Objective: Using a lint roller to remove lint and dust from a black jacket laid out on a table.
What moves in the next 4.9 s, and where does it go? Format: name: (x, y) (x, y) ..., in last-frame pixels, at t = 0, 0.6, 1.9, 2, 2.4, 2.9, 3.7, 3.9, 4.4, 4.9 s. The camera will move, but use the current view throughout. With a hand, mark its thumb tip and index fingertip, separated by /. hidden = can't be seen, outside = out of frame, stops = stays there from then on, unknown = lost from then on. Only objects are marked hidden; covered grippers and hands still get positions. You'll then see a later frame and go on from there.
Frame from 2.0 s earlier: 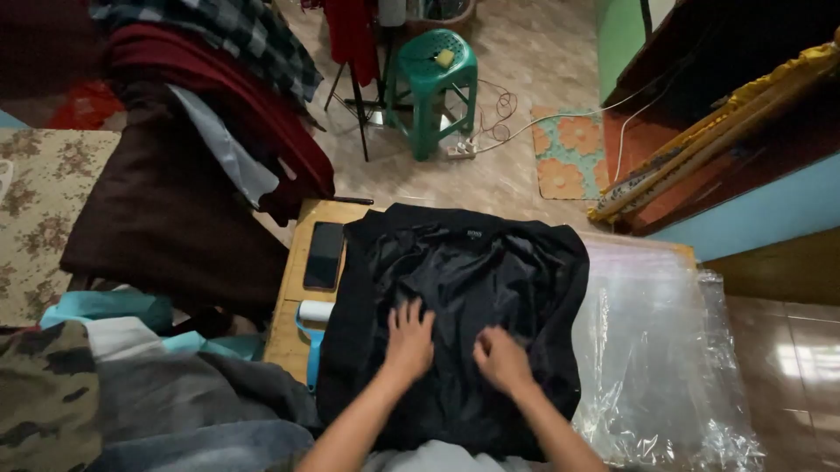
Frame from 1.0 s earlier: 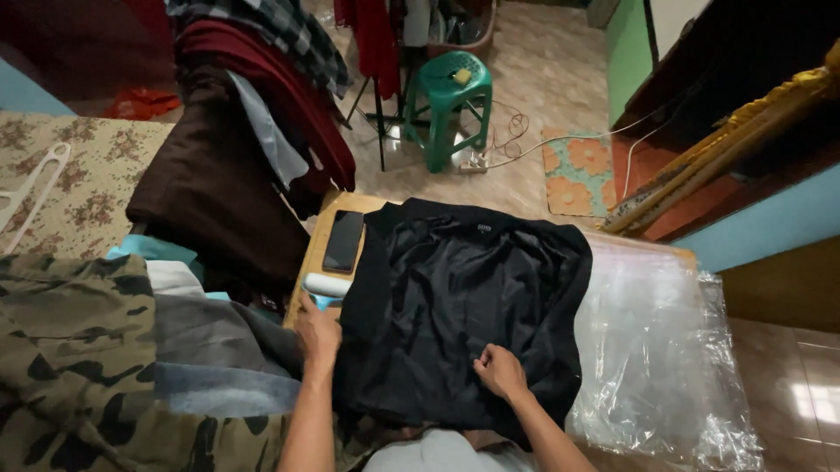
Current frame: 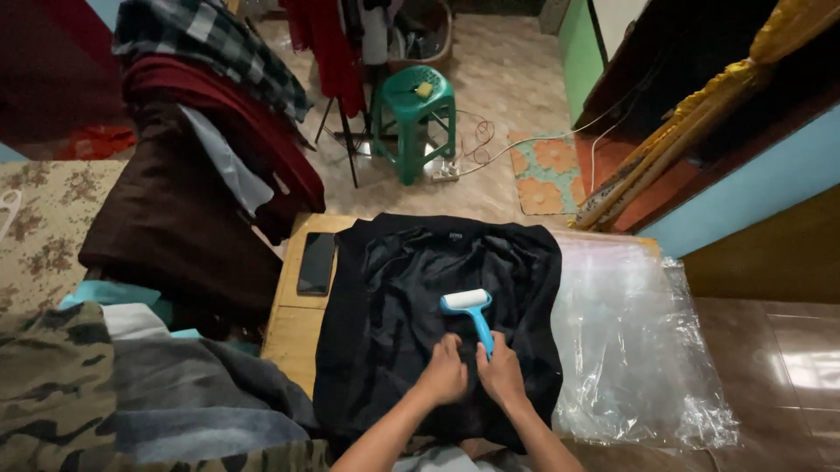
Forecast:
blue and white lint roller: (472, 312) (488, 297) (434, 307) (429, 286) (423, 302) (415, 266) (399, 328) (392, 315) (412, 336) (432, 336)
left hand: (462, 365)/(459, 344) (484, 424)/(500, 386) (485, 424)/(491, 399) (482, 426)/(499, 384) (437, 370)/(437, 335) (426, 381)/(428, 343) (385, 366)/(368, 329) (384, 366)/(368, 330) (386, 364)/(372, 326) (436, 397)/(436, 367)
right hand: (479, 345)/(484, 339) (486, 333)/(498, 337) (433, 333)/(440, 311) (428, 314)/(437, 287) (428, 333)/(433, 300) (416, 302)/(422, 270) (407, 363)/(408, 329) (405, 358)/(404, 322) (417, 377)/(420, 337) (435, 375)/(440, 337)

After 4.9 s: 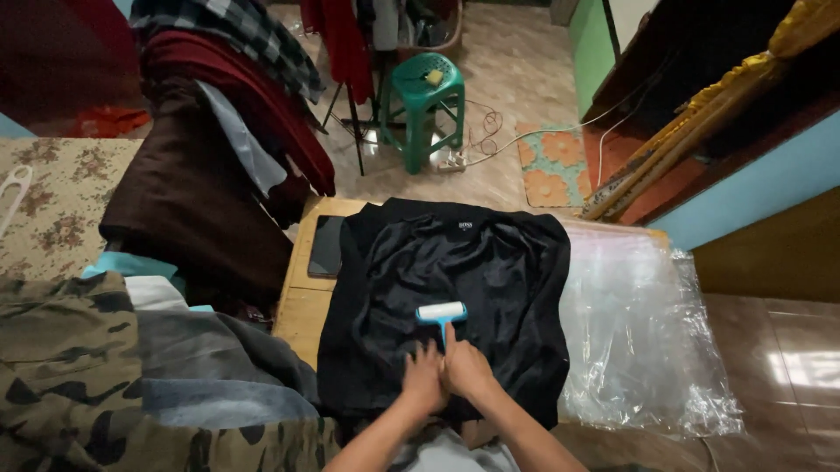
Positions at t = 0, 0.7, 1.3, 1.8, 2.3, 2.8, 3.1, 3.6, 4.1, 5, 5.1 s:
blue and white lint roller: (442, 321) (477, 292) (507, 294) (501, 342) (501, 308) (486, 342) (479, 311) (453, 319) (421, 343) (391, 312) (392, 315)
left hand: (444, 382)/(444, 353) (477, 412)/(489, 369) (475, 403)/(494, 378) (527, 441)/(551, 417) (469, 416)/(482, 375) (469, 419)/(482, 375) (469, 417)/(482, 373) (434, 415)/(432, 371) (430, 417)/(437, 374) (433, 413)/(433, 378) (431, 415)/(434, 370)
right hand: (445, 360)/(450, 323) (475, 332)/(484, 297) (502, 327)/(512, 298) (503, 373)/(507, 348) (497, 347)/(509, 311) (494, 383)/(493, 351) (477, 351)/(486, 313) (456, 361)/(460, 323) (427, 383)/(424, 360) (406, 354)/(398, 314) (404, 356)/(398, 317)

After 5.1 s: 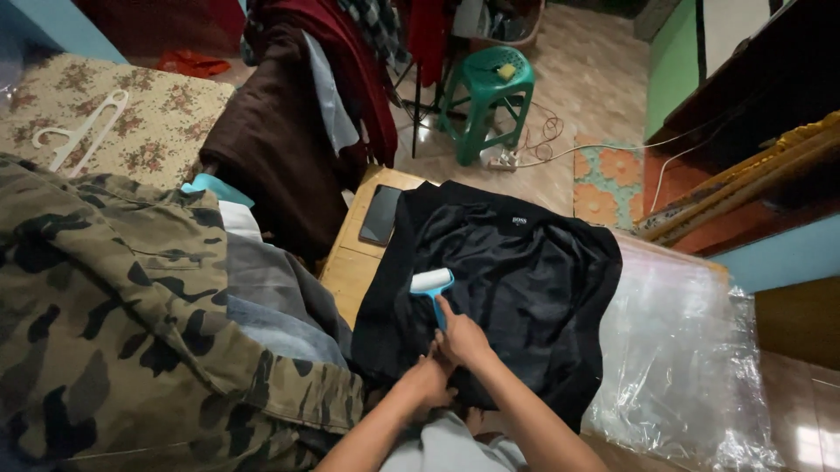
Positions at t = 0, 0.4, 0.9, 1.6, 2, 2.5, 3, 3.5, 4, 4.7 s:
blue and white lint roller: (433, 290) (441, 345) (450, 352) (416, 360) (501, 384) (535, 377) (533, 350) (514, 350) (506, 298) (460, 353)
left hand: (453, 393)/(463, 352) (409, 356)/(392, 342) (380, 350)/(378, 348) (371, 345)/(361, 325) (376, 345)/(370, 326) (489, 419)/(495, 390) (491, 432)/(512, 394) (504, 419)/(508, 385) (478, 426)/(483, 387) (439, 400)/(427, 363)
right hand: (438, 331)/(438, 294) (466, 381)/(446, 350) (495, 378)/(456, 359) (462, 384)/(432, 357) (553, 405)/(528, 391) (548, 421)/(554, 416) (522, 381)/(530, 389) (513, 385)/(520, 400) (495, 329)/(506, 334) (455, 393)/(462, 357)

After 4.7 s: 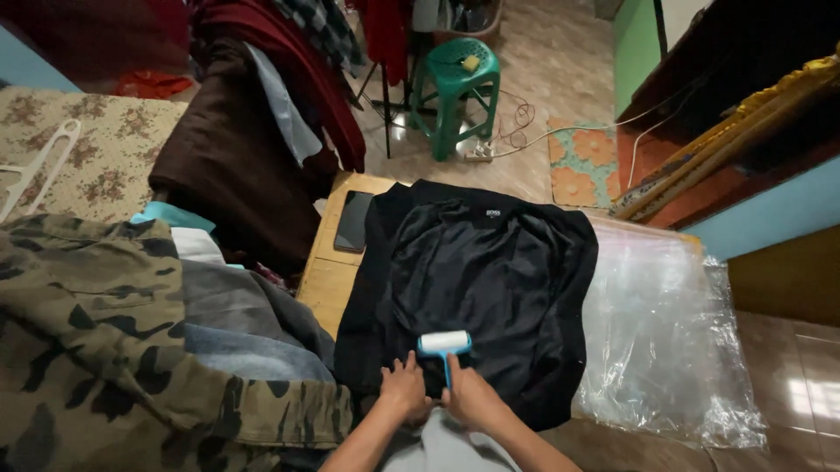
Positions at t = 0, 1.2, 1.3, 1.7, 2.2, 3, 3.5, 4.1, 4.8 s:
blue and white lint roller: (446, 351) (410, 335) (413, 312) (417, 281) (445, 300) (472, 333) (516, 255) (618, 292) (620, 313)
left hand: (431, 399)/(416, 365) (402, 372)/(377, 354) (402, 371)/(379, 355) (400, 371)/(384, 354) (446, 389)/(455, 349) (454, 383)/(455, 351) (454, 385)/(456, 353) (444, 335)/(442, 318) (363, 307)/(354, 305)
right hand: (445, 391)/(448, 355) (405, 379)/(411, 340) (408, 352)/(414, 316) (411, 316)/(420, 283) (439, 334)/(448, 301) (473, 367)/(474, 342) (509, 288)/(519, 261) (597, 326)/(619, 306) (566, 344)/(576, 349)

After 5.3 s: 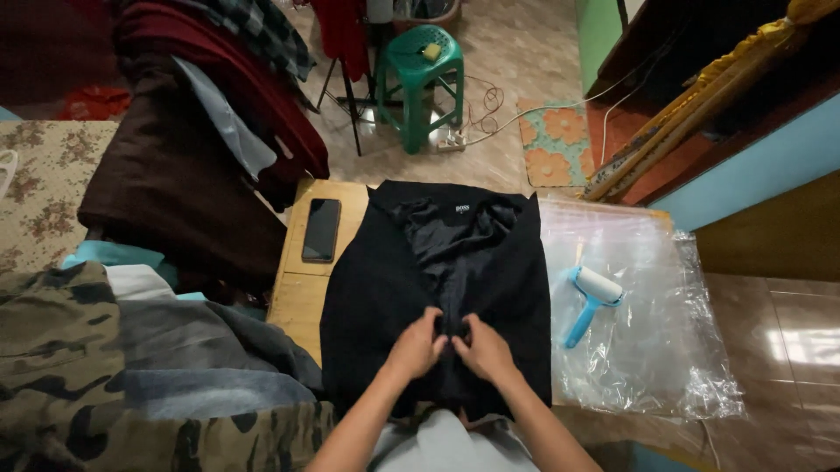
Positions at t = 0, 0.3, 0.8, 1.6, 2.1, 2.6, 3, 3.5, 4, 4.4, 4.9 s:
left hand: (443, 339)/(440, 315) (441, 381)/(431, 360) (423, 411)/(438, 402) (436, 314)/(435, 295) (437, 302)/(433, 300) (448, 318)/(447, 314) (448, 318)/(449, 315) (448, 317)/(448, 315) stops
right hand: (454, 341)/(462, 324) (460, 372)/(468, 357) (457, 411)/(460, 403) (461, 315)/(470, 314) (458, 316)/(463, 313) (451, 321)/(457, 317) (451, 319)/(453, 318) (467, 315)/(468, 316) (453, 325)/(457, 318) stops

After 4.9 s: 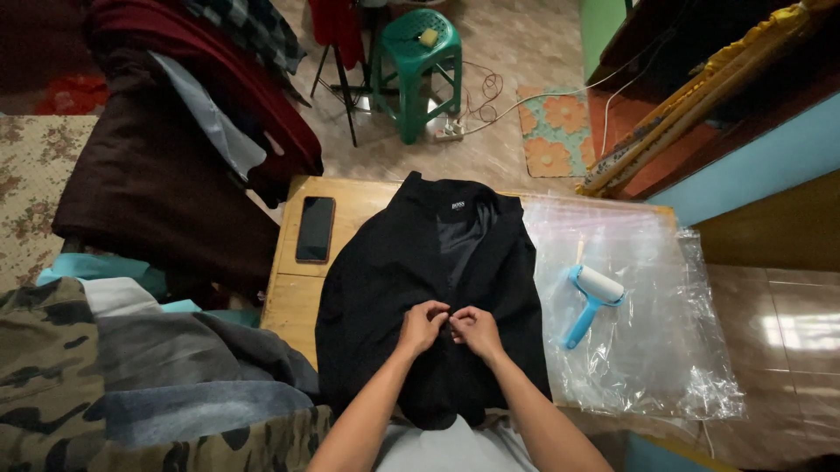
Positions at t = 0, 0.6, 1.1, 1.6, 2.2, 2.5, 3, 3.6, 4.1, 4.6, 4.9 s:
left hand: (445, 314)/(449, 307) (444, 317)/(443, 310) (442, 319)/(439, 312) (450, 362)/(449, 353) (458, 363)/(455, 360) (451, 368)/(451, 363) (452, 369)/(453, 367) (450, 368)/(451, 366) (452, 363)/(451, 365) (448, 367)/(447, 362) (446, 375)/(442, 364)
right hand: (450, 320)/(452, 316) (454, 318)/(454, 318) (459, 322)/(457, 320) (455, 364)/(461, 370) (468, 367)/(471, 365) (460, 365)/(466, 374) (460, 369)/(461, 366) (457, 373)/(454, 364) (456, 369)/(454, 369) (460, 364)/(457, 365) (447, 402)/(459, 397)

